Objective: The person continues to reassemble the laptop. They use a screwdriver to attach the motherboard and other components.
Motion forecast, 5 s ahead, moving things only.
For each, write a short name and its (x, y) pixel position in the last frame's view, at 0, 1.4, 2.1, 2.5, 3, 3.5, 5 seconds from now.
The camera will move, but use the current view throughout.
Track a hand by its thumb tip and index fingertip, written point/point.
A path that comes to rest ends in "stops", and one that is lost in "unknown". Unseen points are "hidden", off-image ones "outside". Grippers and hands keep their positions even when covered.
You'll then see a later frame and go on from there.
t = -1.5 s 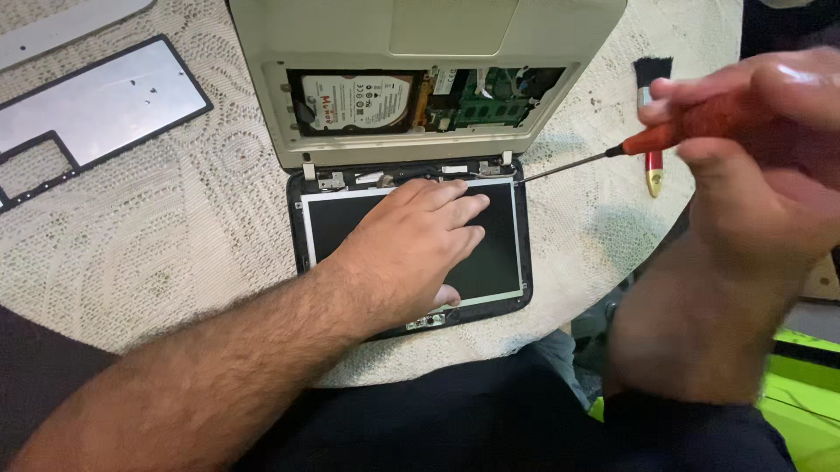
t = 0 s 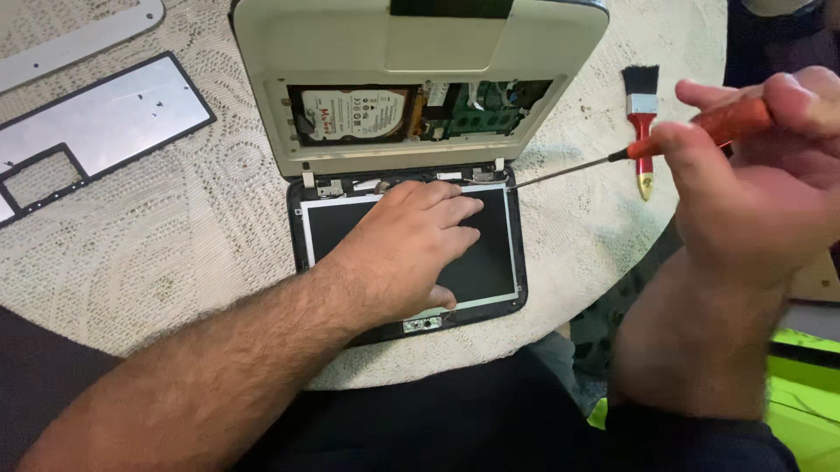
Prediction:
orange-handled screwdriver: (652, 147) (704, 98) (678, 125) (676, 142) (704, 136) (687, 130) (636, 143)
left hand: (449, 313)/(469, 240) (445, 313)/(470, 236) (450, 315)/(471, 239) (561, 216)/(560, 142) (569, 203)/(548, 168) (467, 257)/(453, 216) (445, 294)/(445, 227)
right hand: (659, 115)/(773, 94) (807, 75)/(735, 85) (786, 97)/(724, 106) (720, 154)/(706, 104) (709, 143)/(731, 101) (657, 121)/(712, 117) (651, 114)/(738, 102)

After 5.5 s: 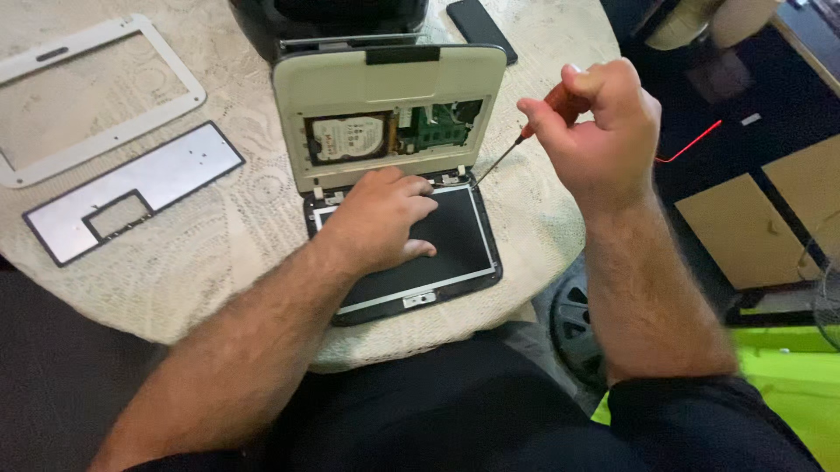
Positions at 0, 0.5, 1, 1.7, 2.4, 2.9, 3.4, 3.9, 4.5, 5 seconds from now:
orange-handled screwdriver: (535, 123) (547, 123) (553, 116) (642, 153) (489, 202) (481, 200) (476, 199) (467, 202) (522, 233) (681, 237)
left hand: (433, 258)/(427, 215) (431, 258)/(433, 208) (430, 257)/(436, 207) (449, 256)/(450, 200) (456, 237)/(446, 185) (452, 244)/(440, 188) (419, 218)/(419, 204) (418, 215)/(418, 203) (423, 225)/(424, 201) (405, 311)/(416, 271)
right hand: (526, 95)/(568, 91) (548, 125)/(587, 86) (527, 121)/(562, 99) (619, 146)/(721, 110) (474, 201)/(469, 186) (473, 209)/(463, 182) (464, 199)/(455, 182) (468, 209)/(447, 187) (511, 234)/(510, 228) (675, 268)/(691, 223)

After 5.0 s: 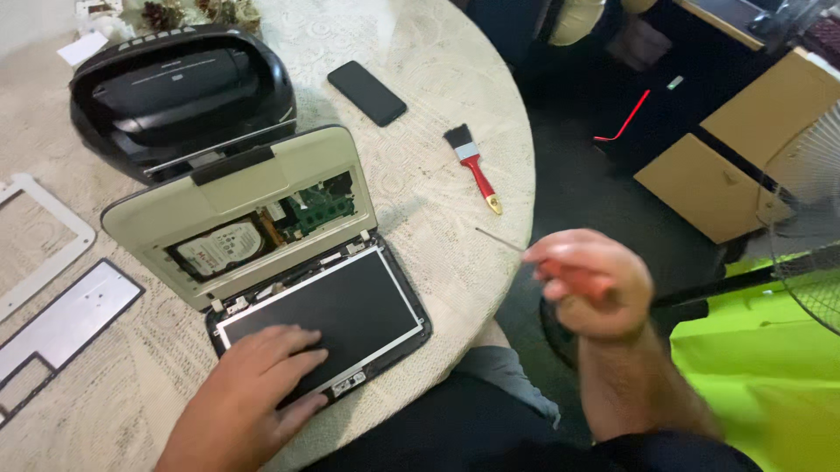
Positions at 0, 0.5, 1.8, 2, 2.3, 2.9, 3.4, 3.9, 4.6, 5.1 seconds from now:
orange-handled screwdriver: (551, 267) (537, 201) (510, 190) (537, 204) (538, 241) (507, 256) (496, 271) (503, 272) (507, 279) (501, 286)
tiny screw: hidden hidden (418, 176) (403, 208) (378, 274) (366, 287) (364, 296) (367, 303) (364, 304) (367, 311)
left hand: (327, 402)/(328, 357) (274, 457)/(232, 387) (317, 426)/(294, 390) (319, 381)/(320, 341) (374, 306)/(374, 258) (356, 288)/(372, 282) (361, 293)/(374, 290) (367, 306)/(373, 299) (367, 309)/(372, 305) (372, 316)/(370, 315)
right hand: (555, 300)/(555, 251) (543, 203)/(559, 194) (518, 191)/(533, 180) (546, 199)/(573, 188) (564, 238)/(573, 217) (533, 250)/(542, 230) (521, 271)/(531, 246) (525, 278)/(540, 243) (537, 282)/(550, 251) (526, 291)/(539, 257)

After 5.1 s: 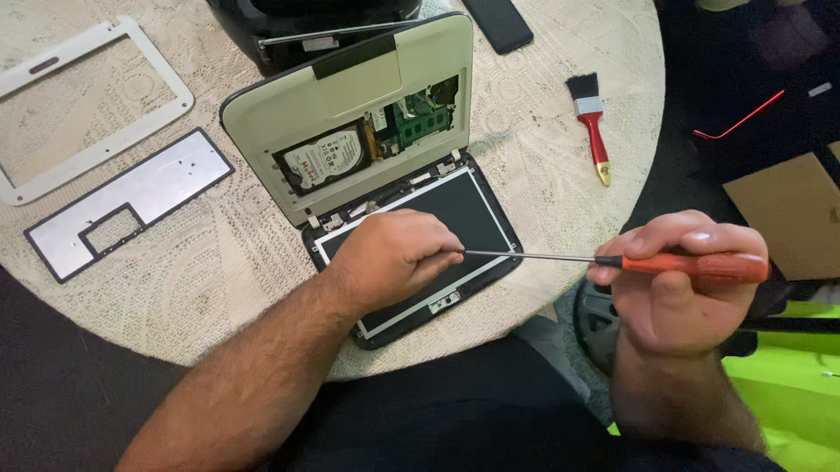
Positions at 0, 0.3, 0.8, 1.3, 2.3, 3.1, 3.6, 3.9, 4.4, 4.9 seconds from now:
orange-handled screwdriver: (634, 264) (629, 270) (613, 282) (451, 328) (440, 331) (367, 361) (321, 390) (311, 379) (312, 398) (314, 384)
tiny screw: (465, 252) (468, 263) (441, 293) (340, 347) (339, 342) (295, 361) hidden hidden hidden hidden
left hand: (461, 257)/(458, 256) (465, 267)/(461, 267) (393, 286)/(394, 247) (352, 349)/(347, 318) (358, 350)/(345, 313) (359, 353)/(345, 316) (357, 354)/(345, 317) (359, 356)/(350, 316) (365, 390)/(343, 355) (329, 359)/(357, 353)
right hand: (669, 277)/(695, 244) (637, 273)/(778, 260) (639, 294)/(643, 271) (466, 350)/(477, 294) (456, 356)/(441, 313) (416, 377)/(398, 365) (360, 400)/(319, 394) (356, 393)/(331, 383) (315, 440)/(337, 409) (320, 418)/(328, 387)

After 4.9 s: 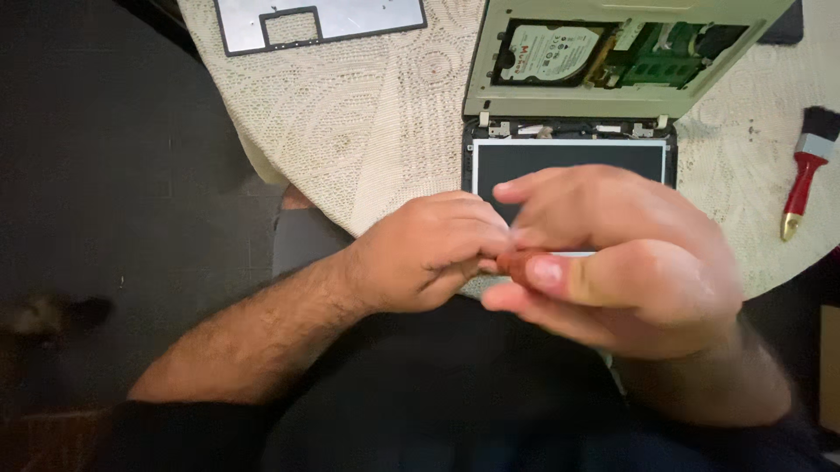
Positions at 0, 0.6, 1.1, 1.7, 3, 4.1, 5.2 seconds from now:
orange-handled screwdriver: (512, 264) (522, 266) (502, 261) (535, 298) hidden hidden hidden
left hand: (489, 251)/(514, 261) (463, 278)/(477, 217) (473, 264)/(474, 220) (462, 269)/(473, 219) (470, 266)/(470, 221) (468, 261)/(476, 218) (531, 296)/(543, 277)
right hand: (494, 298)/(538, 273) (495, 314)/(556, 278) (534, 267)/(525, 291) (552, 260)/(512, 322) (591, 322)/(542, 301) (503, 297)/(501, 289) (544, 293)/(528, 278)

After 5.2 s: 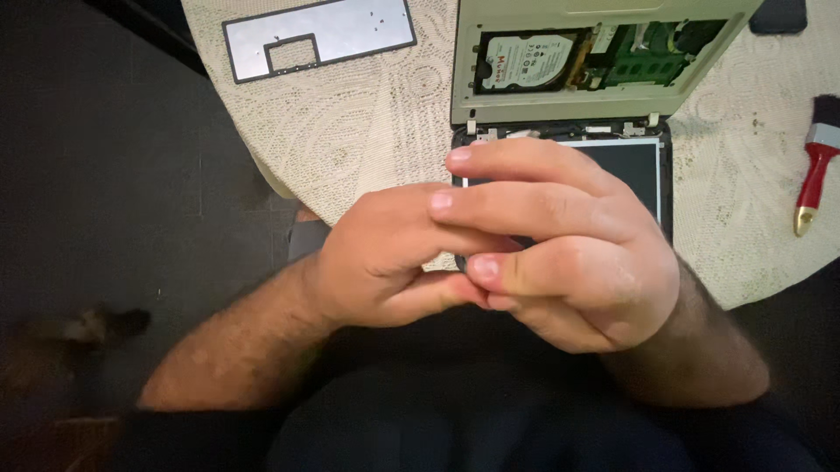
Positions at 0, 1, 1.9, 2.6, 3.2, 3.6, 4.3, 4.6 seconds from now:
orange-handled screwdriver: hidden hidden hidden (469, 283) (456, 293) (490, 312) outside outside
left hand: (481, 288)/(504, 272) (498, 275)/(512, 255) (477, 304)/(483, 254) (458, 299)/(464, 273) (459, 243)/(464, 194) (441, 247)/(459, 209) (461, 276)/(461, 184) (448, 270)/(458, 177)
right hand: (492, 285)/(477, 271) (484, 280)/(478, 267) (468, 303)/(464, 280) (448, 300)/(471, 305) (429, 299)/(462, 304) (473, 335)/(479, 328) outside outside

